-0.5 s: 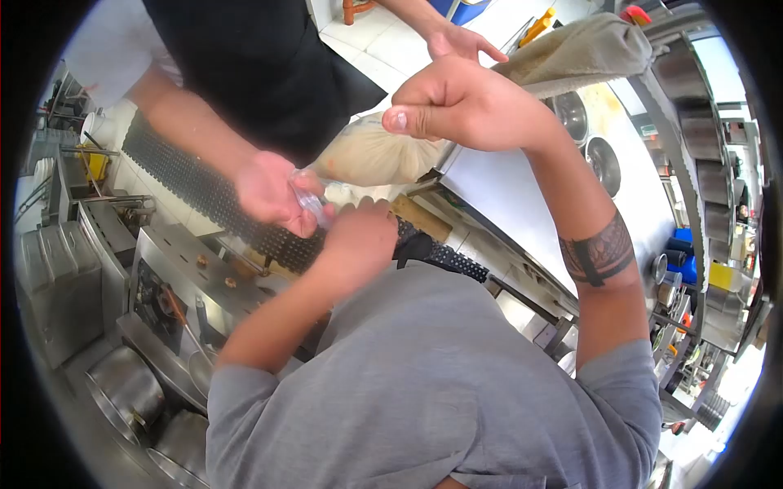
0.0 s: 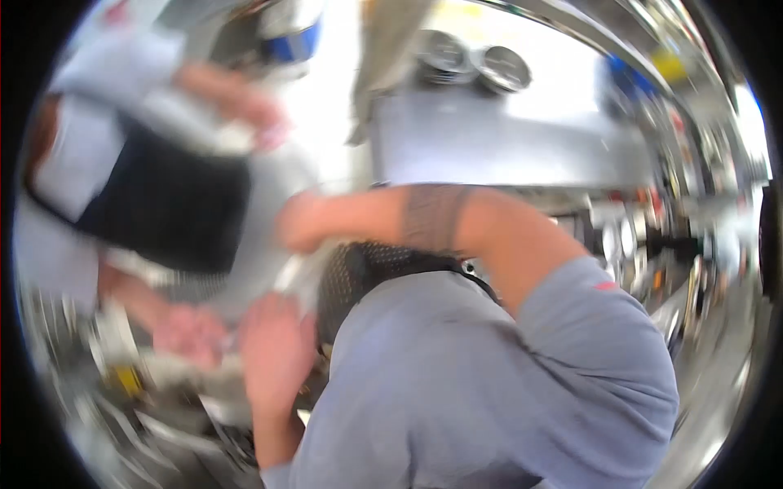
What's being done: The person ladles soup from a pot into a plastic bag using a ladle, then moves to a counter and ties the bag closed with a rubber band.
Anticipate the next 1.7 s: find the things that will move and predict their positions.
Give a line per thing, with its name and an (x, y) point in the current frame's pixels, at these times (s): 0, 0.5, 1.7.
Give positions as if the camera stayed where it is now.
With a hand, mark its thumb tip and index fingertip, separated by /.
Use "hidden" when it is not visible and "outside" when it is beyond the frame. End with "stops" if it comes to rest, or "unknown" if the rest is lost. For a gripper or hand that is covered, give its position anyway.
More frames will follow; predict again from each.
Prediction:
metal ladle with wooden handle: hidden (612, 417) (557, 475)
left hand: (310, 320)/(293, 308) (398, 222)/(401, 175) (544, 368)/(542, 354)
right hand: (313, 242)/(311, 240) (349, 244)/(352, 239) outside/(520, 480)

